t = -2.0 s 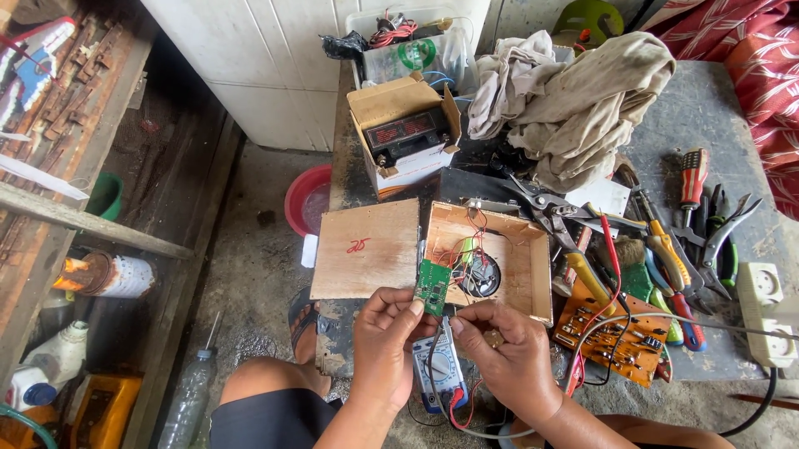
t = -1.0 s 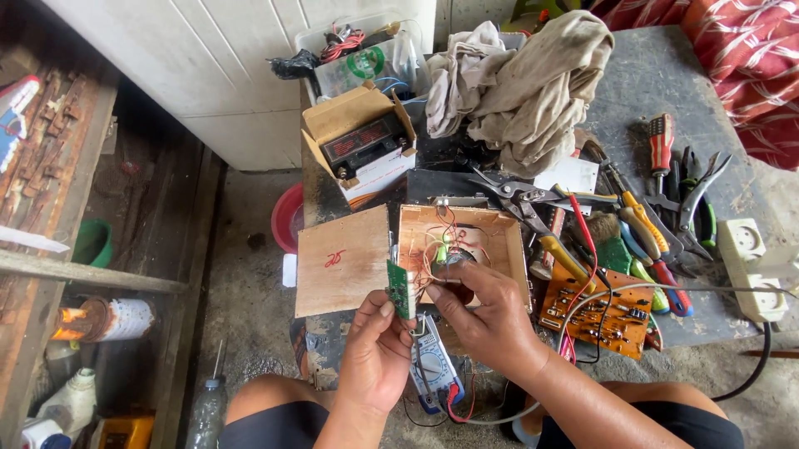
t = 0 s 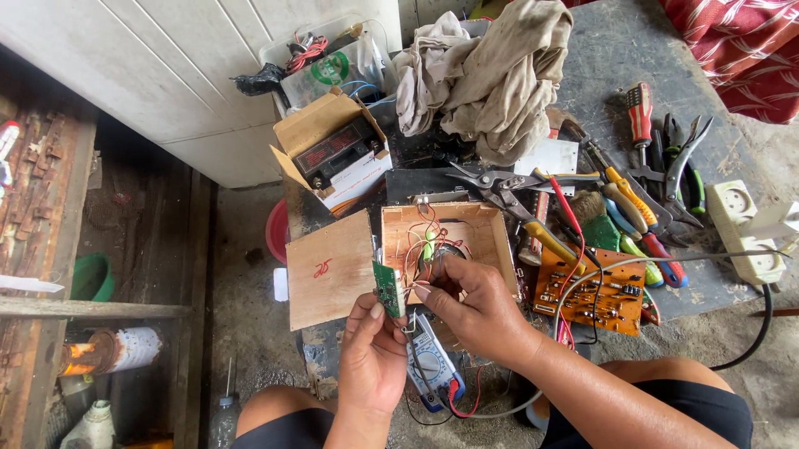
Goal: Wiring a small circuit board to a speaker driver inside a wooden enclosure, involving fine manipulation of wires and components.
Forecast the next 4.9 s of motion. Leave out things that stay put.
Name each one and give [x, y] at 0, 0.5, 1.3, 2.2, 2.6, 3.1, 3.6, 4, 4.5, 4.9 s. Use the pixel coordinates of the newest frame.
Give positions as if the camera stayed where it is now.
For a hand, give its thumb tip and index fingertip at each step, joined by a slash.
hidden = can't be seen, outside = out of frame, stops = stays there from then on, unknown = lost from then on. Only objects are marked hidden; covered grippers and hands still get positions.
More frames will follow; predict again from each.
small green circuit board with wires: [388, 289] [388, 289] [388, 284] [394, 283] [401, 283] stops
grey power cable: [559, 307] [559, 305] [545, 308] [545, 310] [544, 313] [550, 309] stops
left hand: [379, 312]/[375, 300] [379, 313]/[374, 299] [382, 311]/[371, 303] [389, 314]/[378, 306] [397, 312]/[387, 302] stops
right hand: [422, 292]/[424, 296] [421, 298]/[418, 300] [429, 323]/[420, 316] [427, 323]/[428, 314] [431, 306]/[432, 295] [431, 307]/[430, 300] [433, 305]/[429, 296] [432, 305]/[430, 297] [426, 310]/[427, 301] [431, 304]/[429, 295]

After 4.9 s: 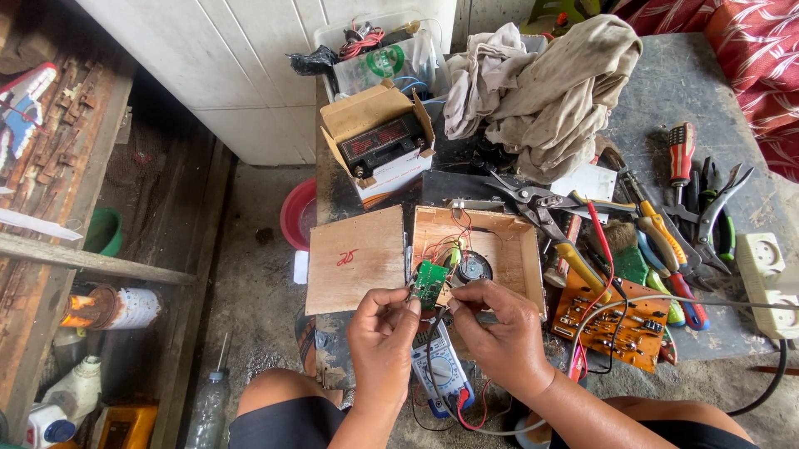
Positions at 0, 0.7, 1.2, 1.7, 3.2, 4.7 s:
grey power cable: [581, 328] [578, 330] [569, 334] [561, 333] [555, 338] [542, 343]
left hand: [420, 310]/[409, 297] [423, 311]/[415, 300] [424, 313]/[417, 304] [423, 314]/[416, 308] [421, 316]/[416, 312] [421, 315]/[416, 314]

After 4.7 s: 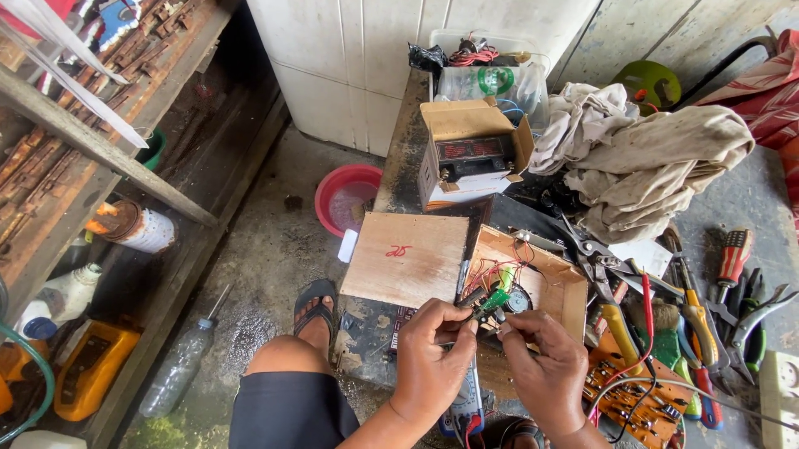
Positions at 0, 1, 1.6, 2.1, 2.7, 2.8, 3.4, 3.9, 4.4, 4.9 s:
small green circuit board with wires: [493, 302] [493, 303] [492, 302] [492, 301] [483, 297] [481, 297] [478, 295] [476, 293] [488, 290] [512, 283]
grey power cable: [601, 393] [603, 397] [602, 394] [600, 395] [617, 386] [618, 384] [617, 385] [614, 386] [621, 388] [588, 443]
left hand: [475, 328]/[472, 325] [476, 329]/[475, 324] [475, 329]/[473, 325] [474, 330]/[473, 324] [468, 320]/[458, 310] [464, 316]/[456, 309] [462, 314]/[453, 306] [464, 317]/[456, 308] [471, 313]/[465, 301] [492, 281]/[490, 271]
right hand: [507, 335]/[506, 326] [506, 334]/[504, 328] [505, 334]/[503, 327] [507, 338]/[506, 329] [497, 345]/[502, 338] [495, 345]/[500, 338] [493, 340]/[498, 333] [495, 337]/[496, 329] [523, 314]/[527, 292] [516, 299]/[518, 272]

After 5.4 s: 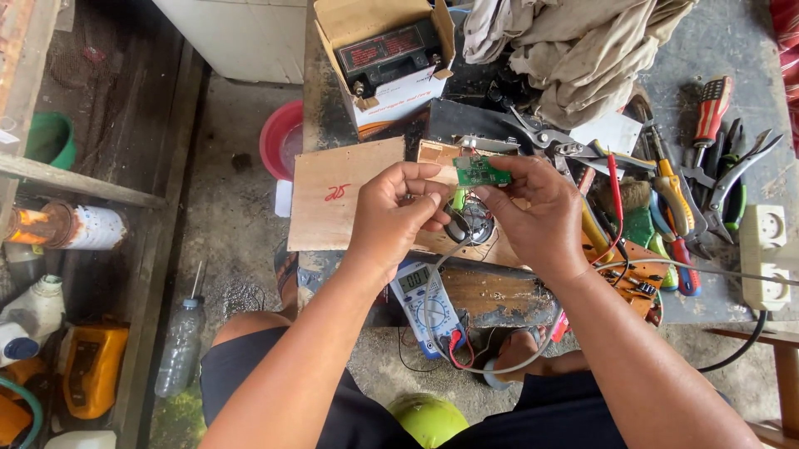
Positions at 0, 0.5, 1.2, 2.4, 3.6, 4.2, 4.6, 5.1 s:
small green circuit board with wires: [481, 172] [484, 146] [473, 136] [458, 133] [475, 133] stops
left hand: [434, 198]/[437, 172] [475, 175]/[467, 157] [461, 152]/[459, 169] [461, 153]/[453, 160] [465, 165]/[469, 159] [465, 171]/[468, 165] [470, 171]/[466, 168] [458, 164]/[460, 170]
right hand: [478, 194]/[491, 164] [495, 163]/[497, 143] [491, 162]/[503, 117] [488, 169]/[493, 148] [489, 166]/[481, 155] [488, 171]/[489, 155] [491, 163]/[488, 156] [490, 165]/[486, 164]

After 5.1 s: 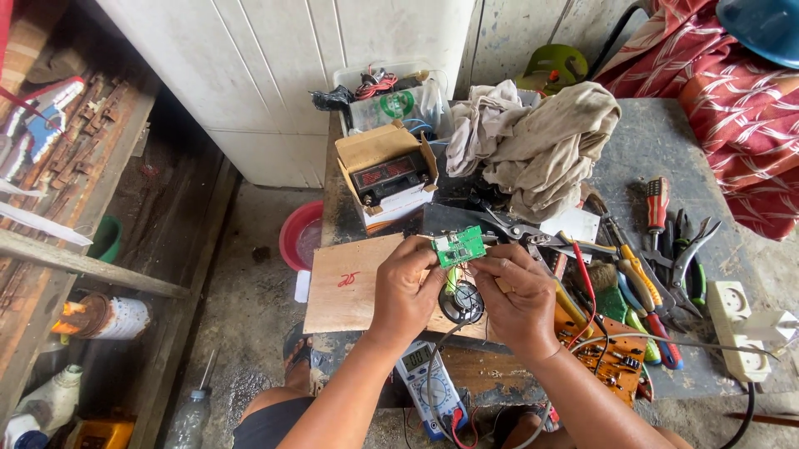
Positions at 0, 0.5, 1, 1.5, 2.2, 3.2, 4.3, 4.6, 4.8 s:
small green circuit board with wires: [458, 246] [458, 251] [447, 258] [440, 257] [441, 257] [441, 280] outside outside outside
left hand: [446, 266]/[448, 271] [440, 267]/[440, 275] [430, 261]/[441, 245] [419, 261]/[431, 239] [418, 265]/[433, 239] [422, 288]/[426, 270] outside outside outside
right hand: [471, 266]/[468, 267] [480, 272]/[490, 238] [438, 282]/[468, 257] [429, 280]/[459, 258] [428, 282]/[457, 260] [441, 312]/[458, 288] outside outside outside

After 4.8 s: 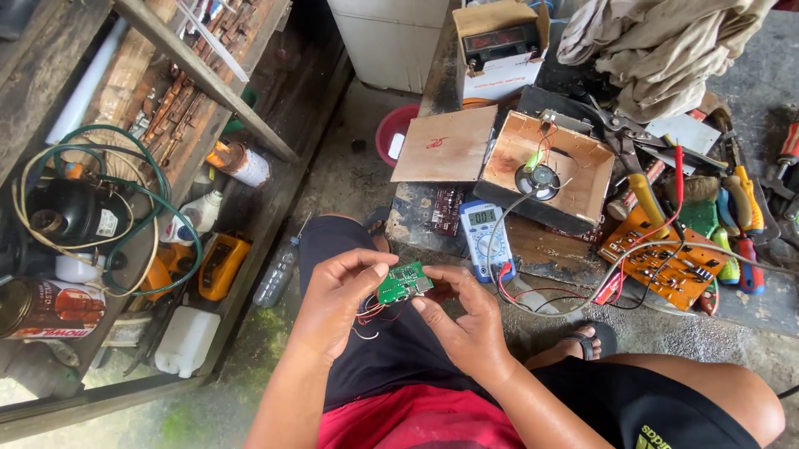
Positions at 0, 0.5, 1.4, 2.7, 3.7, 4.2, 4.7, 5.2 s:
small green circuit board with wires: [403, 283] [399, 281] [412, 283] [417, 283] [418, 286] stops
left hand: [383, 272]/[394, 263] [382, 271]/[389, 258] [396, 281]/[404, 263] [393, 274]/[408, 258] [395, 276]/[408, 260] stops

